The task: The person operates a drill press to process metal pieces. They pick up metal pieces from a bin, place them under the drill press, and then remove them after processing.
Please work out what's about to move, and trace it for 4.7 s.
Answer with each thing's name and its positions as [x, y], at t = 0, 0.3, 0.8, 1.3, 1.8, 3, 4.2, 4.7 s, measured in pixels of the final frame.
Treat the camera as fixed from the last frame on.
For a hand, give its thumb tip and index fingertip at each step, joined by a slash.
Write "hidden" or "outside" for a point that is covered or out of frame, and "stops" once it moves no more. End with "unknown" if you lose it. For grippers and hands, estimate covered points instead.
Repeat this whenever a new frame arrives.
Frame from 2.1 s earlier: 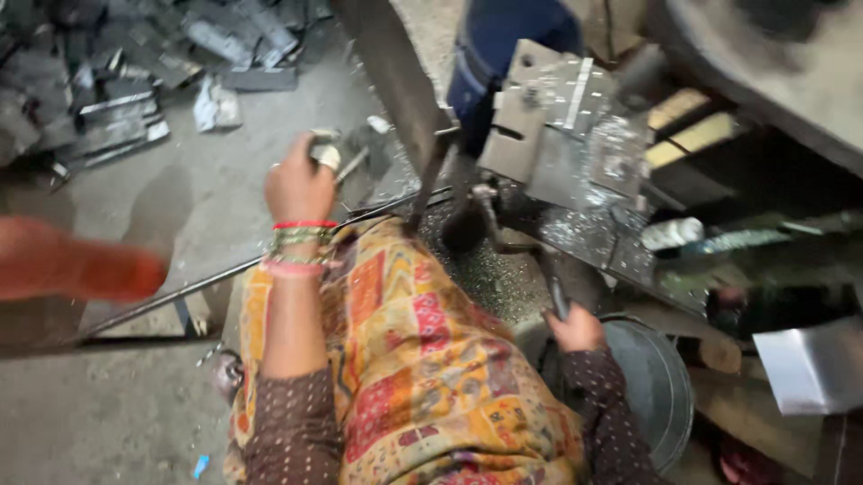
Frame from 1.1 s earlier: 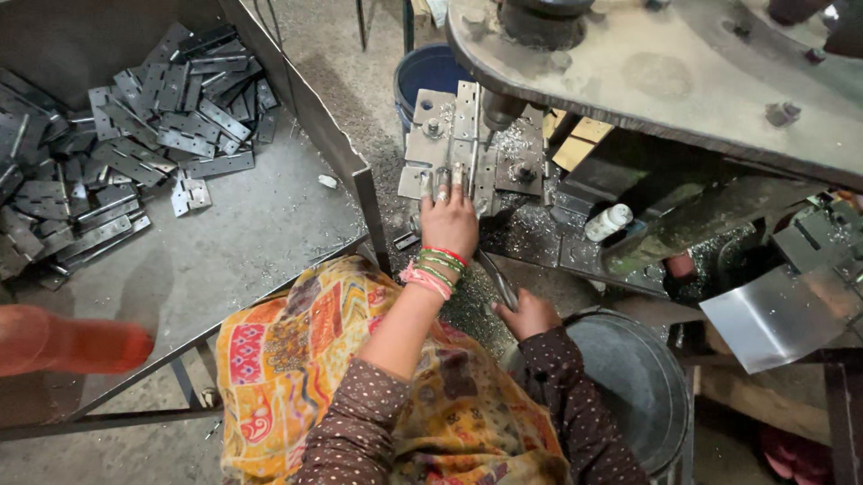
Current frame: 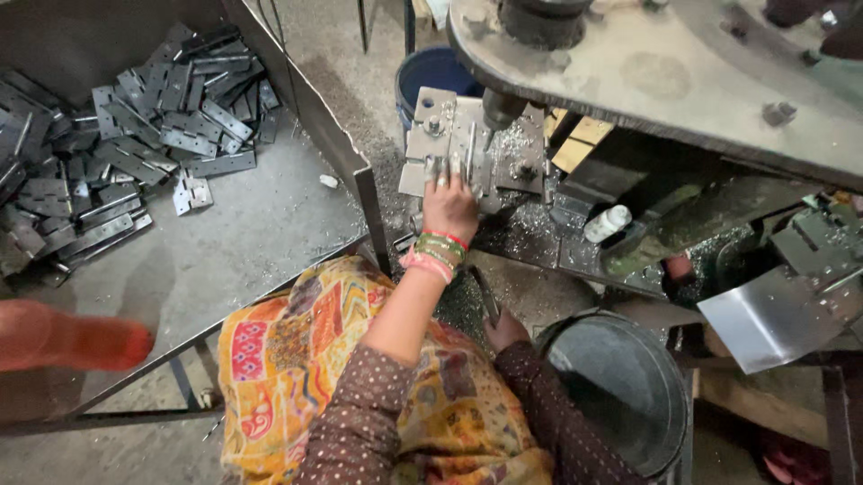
steel hinge: [469, 155] [472, 141] [473, 138] [474, 129] [475, 127] [472, 128] [471, 165] [472, 175]
left hand: [465, 199]/[461, 188] [471, 178]/[469, 178] [463, 179]/[464, 174] [466, 166]/[463, 169] [469, 160]/[463, 161] [461, 160]/[460, 162] [463, 188]/[456, 158] [477, 208]/[467, 194]
right hand: [485, 313]/[502, 304] [487, 317]/[504, 311] [493, 322]/[508, 320] [490, 320]/[509, 324] [487, 315]/[500, 312] [487, 311]/[501, 303] [487, 309]/[511, 313] [486, 312]/[509, 318]

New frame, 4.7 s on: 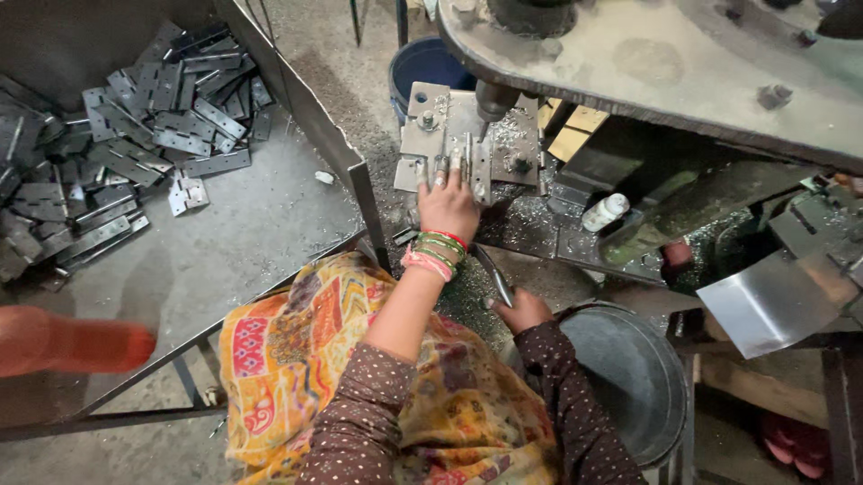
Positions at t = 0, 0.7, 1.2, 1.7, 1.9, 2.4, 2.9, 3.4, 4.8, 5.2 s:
drill press lever handle: [500, 283] [502, 285] [496, 289] [490, 291] [504, 286] [501, 281] [492, 288] [550, 269] [597, 293] [586, 292]
steel hinge: [468, 167] [465, 153] [465, 147] [470, 129] [469, 124] [470, 118] [470, 112] stops
steel hinge: [187, 193] [187, 193] [187, 193] [187, 193] [187, 193] [187, 193] [187, 193] [187, 193] hidden [228, 240]
left hand: [473, 201]/[463, 187] [462, 188]/[459, 179] [464, 190]/[463, 184] [464, 182]/[464, 173] [465, 170]/[463, 169] [467, 159]/[465, 163] [474, 161]/[470, 167] [269, 192]/[251, 181] unknown
right hand: [486, 305]/[509, 310] [481, 309]/[498, 311] [485, 312]/[499, 308] [491, 306]/[504, 301] [491, 309]/[507, 307] [491, 309]/[505, 310] [493, 306]/[511, 297] [536, 298]/[560, 293] [582, 325]/[594, 326] [576, 320]/[596, 333]

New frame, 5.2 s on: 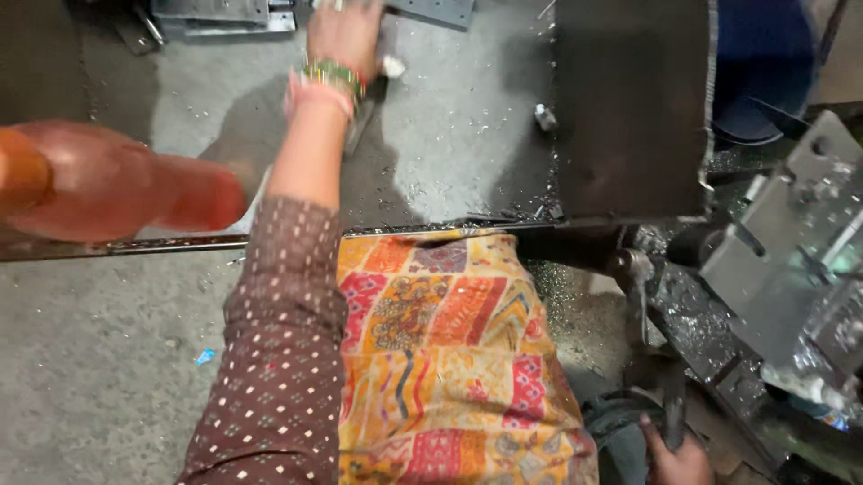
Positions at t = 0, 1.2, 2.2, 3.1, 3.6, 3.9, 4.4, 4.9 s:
drill press lever handle: [673, 401] [628, 354] [610, 343] [605, 339] [592, 341] [589, 340] [593, 346] [603, 344]
steel hinge: [361, 108] [393, 203] [737, 297] [751, 257] [771, 244] [792, 224] [804, 209] [776, 234]
left hand: [379, 64]/[365, 19] [383, 198]/[398, 186] [682, 325]/[704, 292] [691, 286]/[689, 271] [705, 275]/[703, 263] [726, 254]/[723, 242] [730, 237]/[723, 231] [708, 273]/[699, 260]
right hand: [643, 420]/[650, 440] [605, 370]/[620, 382] [591, 363]/[601, 367] [569, 354]/[581, 363] [569, 358]/[581, 349] [579, 355]/[593, 352] [566, 359]/[589, 347] [579, 361]/[590, 370]

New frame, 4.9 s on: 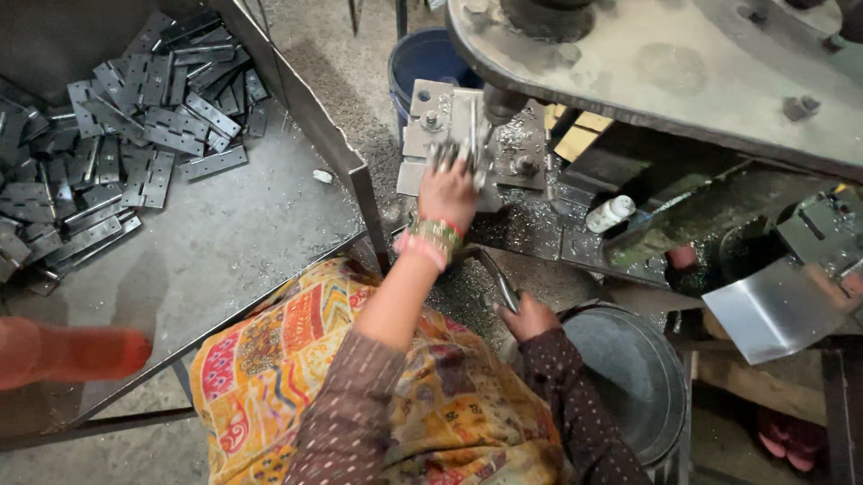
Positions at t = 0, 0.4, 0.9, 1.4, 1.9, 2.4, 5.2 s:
drill press lever handle: [504, 288] [500, 282] [500, 283] [503, 284] [504, 289] [498, 292] [622, 301]
steel hinge: [471, 140] [485, 210] [462, 176] [472, 171] [470, 158] [471, 148] hidden
left hand: [471, 187]/[468, 184] [474, 227]/[477, 214] [450, 184]/[445, 162] [469, 197]/[465, 191] stops
right hand: [495, 312]/[514, 314] [491, 303]/[513, 306] [491, 303]/[514, 309] [492, 307]/[509, 306] [485, 312]/[500, 309] [486, 312]/[501, 301] [604, 326]/[622, 323]

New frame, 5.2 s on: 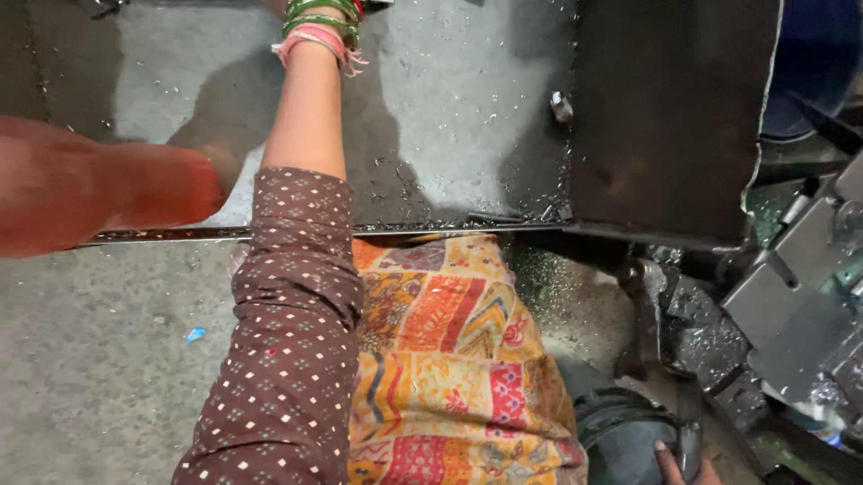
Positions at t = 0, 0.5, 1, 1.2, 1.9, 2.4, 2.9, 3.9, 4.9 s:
drill press lever handle: [688, 431] [680, 427] [676, 426] [673, 424] [648, 380] [620, 340] [613, 335] [600, 340] [601, 339]
steel hinge: hidden hidden [358, 47] [353, 45] [407, 105] outside [838, 417] [836, 335] [852, 325]
right hand: [651, 437]/[666, 442] [649, 433]/[660, 437] [642, 441]/[654, 447] [645, 431]/[658, 446] [622, 392]/[641, 389] [598, 357]/[615, 361] [589, 350]/[604, 360] [575, 347]/[593, 350] [574, 346]/[589, 348]

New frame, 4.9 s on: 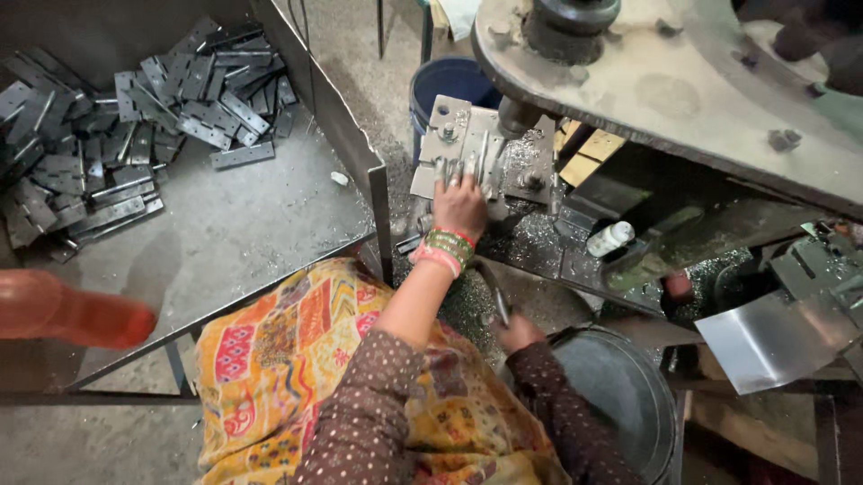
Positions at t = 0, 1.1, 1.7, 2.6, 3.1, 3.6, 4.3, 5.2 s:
steel hinge: [483, 162] [485, 146] [486, 140] [483, 136] [483, 139] [483, 137] [482, 201] [440, 189]
left hand: [477, 196]/[476, 197] [475, 193]/[476, 188] [478, 166]/[477, 170] [477, 164]/[475, 171] [471, 187]/[471, 186] [474, 173]/[467, 174] [472, 230]/[473, 216] [436, 225]/[433, 172]
right hand: [482, 318]/[501, 317] [484, 316]/[499, 312] [487, 324]/[512, 327] [487, 324]/[503, 319] [487, 322]/[507, 324] [489, 311]/[515, 311] stops

